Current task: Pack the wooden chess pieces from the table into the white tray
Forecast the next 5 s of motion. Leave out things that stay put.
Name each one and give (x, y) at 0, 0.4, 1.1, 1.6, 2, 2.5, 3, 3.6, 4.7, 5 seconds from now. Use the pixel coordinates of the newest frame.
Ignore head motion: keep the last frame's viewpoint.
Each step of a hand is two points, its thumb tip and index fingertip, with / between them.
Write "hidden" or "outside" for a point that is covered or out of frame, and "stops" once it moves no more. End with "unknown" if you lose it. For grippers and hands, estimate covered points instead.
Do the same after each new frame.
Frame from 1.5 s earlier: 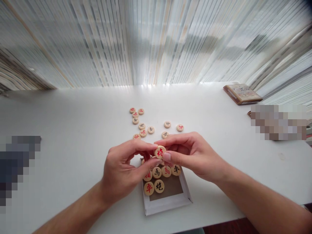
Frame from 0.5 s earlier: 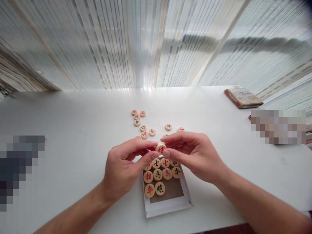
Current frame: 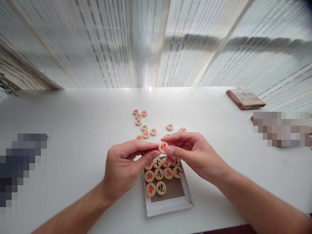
round wooden chess piece with red 炮 character: (163, 148) (161, 148) (161, 151) (163, 153) (162, 152) (162, 148) (161, 149) (163, 148) (165, 154) (167, 156)
left hand: (160, 153)/(162, 146) (163, 155)/(162, 141) (165, 161)/(161, 147) (164, 161)/(164, 149) (163, 159)/(163, 149) (159, 153)/(169, 146) (161, 149)/(170, 145) (169, 155)/(171, 141) (169, 161)/(169, 150) (170, 163)/(172, 152)
right hand: (164, 155)/(161, 141) (164, 151)/(158, 141) (164, 161)/(158, 146) (164, 162)/(161, 147) (164, 155)/(159, 143) (163, 153)/(161, 142) (164, 149)/(157, 144) (164, 146)/(158, 140) (161, 169)/(166, 161) (161, 167)/(168, 162)

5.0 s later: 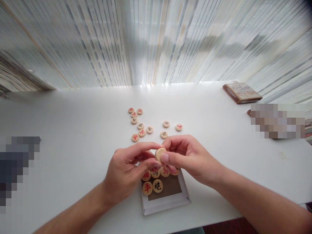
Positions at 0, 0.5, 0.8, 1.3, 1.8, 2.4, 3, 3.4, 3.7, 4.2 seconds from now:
round wooden chess piece with red 炮 character: (161, 155) (162, 157) (164, 160) (158, 153) (159, 150) (159, 153) (159, 154) (167, 169) (172, 189) (170, 185)
left hand: (165, 162)/(166, 150) (164, 163)/(166, 151) (162, 163)/(167, 156) (160, 161)/(162, 148) (159, 158)/(164, 145) (160, 154)/(169, 143) (144, 141)/(160, 145) (136, 135)/(146, 141) (141, 139)/(148, 145) (140, 138)/(149, 145)
right hand: (154, 166)/(162, 160) (155, 168)/(164, 163) (155, 181)/(167, 165) (158, 172)/(156, 160) (156, 163)/(155, 155) (154, 160)/(155, 148) (159, 158)/(158, 154) (168, 177)/(169, 174) (174, 191)/(175, 193) (174, 191)/(173, 192)

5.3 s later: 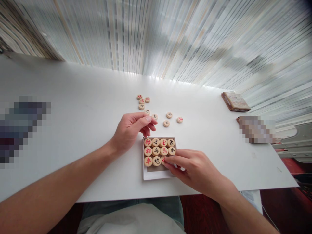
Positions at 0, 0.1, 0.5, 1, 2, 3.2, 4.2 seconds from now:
round wooden chess piece with red 炮 character: (139, 97) (139, 97) (139, 97) (139, 97) (165, 102) (161, 126) (163, 121)
left hand: (152, 118)/(157, 125) (152, 118)/(157, 125) (129, 98)/(136, 103) (128, 100)/(132, 104) (138, 104)/(141, 110) (160, 128)/(165, 128) (166, 130)/(169, 116)
right hand: (168, 162)/(165, 164) (169, 163)/(166, 164) (181, 100)/(180, 107) (148, 97)/(145, 98) (155, 99)/(159, 104) (157, 130)/(159, 133) (162, 130)/(159, 120)

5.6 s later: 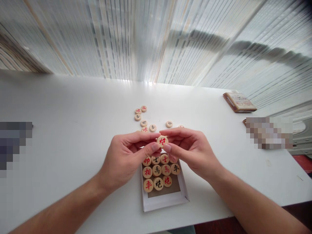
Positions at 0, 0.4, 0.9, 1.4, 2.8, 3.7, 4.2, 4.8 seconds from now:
round wooden chess piece with red 炮 character: (163, 141) (165, 145) (163, 148) (164, 149) (163, 151) (161, 144) (161, 142) (162, 142)
left hand: (167, 147)/(165, 135) (163, 149)/(166, 139) (164, 154)/(171, 143) (164, 155)/(171, 144) (161, 157)/(164, 149) (160, 151)/(163, 141) (158, 148)/(162, 141) (160, 147)/(162, 138)
right hand: (161, 152)/(159, 136) (158, 159)/(160, 144) (159, 152)/(157, 148) (160, 163)/(160, 150) (156, 170)/(151, 149) (162, 146)/(152, 138) (161, 150)/(158, 139) (164, 143)/(160, 137)

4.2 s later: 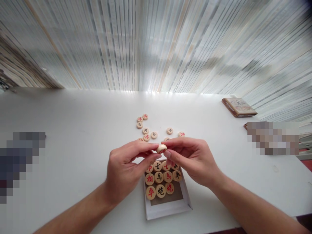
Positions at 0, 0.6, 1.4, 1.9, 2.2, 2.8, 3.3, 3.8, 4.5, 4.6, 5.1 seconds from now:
round wooden chess piece with red 炮 character: (161, 149) (163, 149) (163, 152) (165, 156) (164, 152) (165, 153) (167, 157) (167, 159) (165, 156) stops
left hand: (160, 155)/(163, 148) (162, 154)/(163, 145) (165, 151)/(173, 152) (168, 151)/(171, 151) (165, 150)/(164, 147) (165, 158)/(171, 147) (167, 162)/(174, 152) (167, 162)/(174, 154) (168, 161)/(166, 150) (167, 160)/(166, 149) (166, 163)/(169, 151)
right hand: (162, 156)/(159, 146) (164, 150)/(160, 144) (164, 150)/(157, 146) (162, 158)/(155, 147) (159, 157)/(161, 150) (164, 159)/(164, 155) (165, 165)/(169, 159) (164, 166)/(169, 160) (166, 177)/(161, 154) (166, 175)/(165, 152) (168, 163)/(172, 155)

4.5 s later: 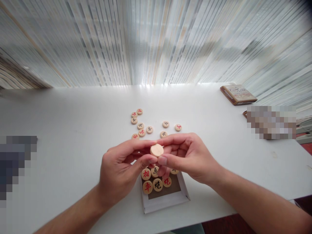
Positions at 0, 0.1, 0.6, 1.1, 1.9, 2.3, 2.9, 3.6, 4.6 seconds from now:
round wooden chess piece with red 炮 character: (157, 151) (156, 150) (158, 151) (152, 152) (155, 147) (174, 165) (173, 183) (169, 181) (167, 181)
left hand: (160, 156)/(159, 145) (160, 156)/(158, 143) (160, 158)/(161, 145) (159, 150)/(154, 148) (154, 146)/(150, 136) (151, 145)/(151, 135) (153, 147)/(152, 136) (153, 148)/(153, 137) (127, 125)/(130, 124)
right hand: (156, 174)/(153, 149) (157, 171)/(157, 147) (158, 159)/(164, 150) (154, 163)/(157, 157) (152, 155)/(152, 150) (175, 171)/(174, 167) (174, 190)/(170, 185) (171, 188)/(168, 186) (172, 116)/(170, 118)

